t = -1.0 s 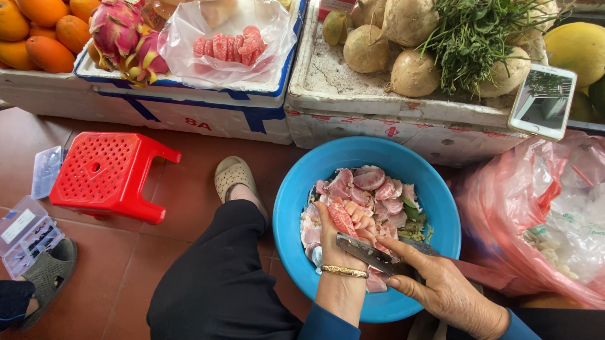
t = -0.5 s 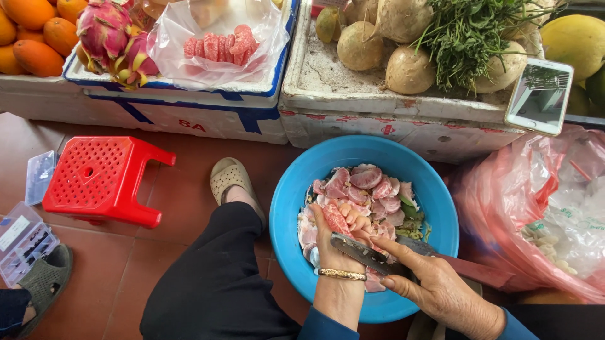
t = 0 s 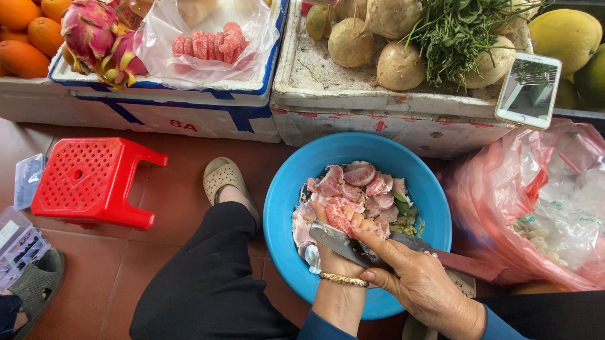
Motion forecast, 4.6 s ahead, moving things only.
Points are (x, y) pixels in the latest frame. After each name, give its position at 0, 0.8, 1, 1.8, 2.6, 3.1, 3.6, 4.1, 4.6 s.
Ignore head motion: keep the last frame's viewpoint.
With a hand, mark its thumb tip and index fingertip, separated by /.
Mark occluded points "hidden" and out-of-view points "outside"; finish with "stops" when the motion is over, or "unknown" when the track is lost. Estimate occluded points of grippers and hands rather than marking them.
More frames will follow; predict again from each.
pink pomelo segment: (338, 219) (341, 218) (346, 221) (354, 211) (365, 228) (350, 214) (368, 220) (370, 237) (359, 225)
knife with dark brown handle: (359, 253) (379, 233) (374, 236) (374, 246) (416, 239) (380, 252) (375, 244) (450, 243) (385, 249)
left hand: (312, 196)/(342, 214) (307, 193)/(333, 196) (314, 195)/(344, 195) (340, 202)/(350, 200) (347, 196)/(362, 201) (333, 192)/(354, 193) (352, 200)/(370, 204) (359, 204)/(380, 211) (339, 198)/(363, 203)
right hand: (365, 275)/(357, 230) (397, 256)/(384, 214) (389, 265)/(373, 222) (372, 264)/(367, 211) (409, 243)/(394, 207) (385, 277)/(375, 221) (379, 271)/(370, 222) (444, 247)/(413, 208) (393, 275)/(380, 218)

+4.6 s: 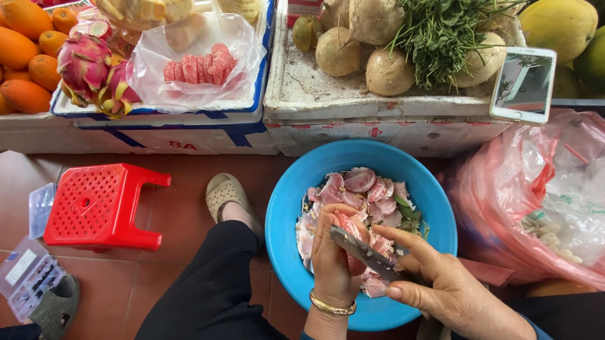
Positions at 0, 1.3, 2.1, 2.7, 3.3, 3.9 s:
pink pomelo segment: (352, 240) (360, 256) (359, 261) (358, 248) (348, 239) (325, 235)
knife with dark brown handle: (378, 263) (404, 266) (370, 259) (410, 260) (430, 232) (376, 279)
left hand: (329, 214)/(354, 217) (348, 219)/(365, 229) (338, 222)/(360, 227) (340, 216)/(362, 220) (323, 213)/(346, 204) (284, 220)/(304, 185)
right hand: (389, 289)/(374, 230) (399, 270)/(387, 239) (373, 284)/(356, 233) (413, 266)/(383, 223) (414, 220)/(412, 188) (429, 233)/(421, 223)

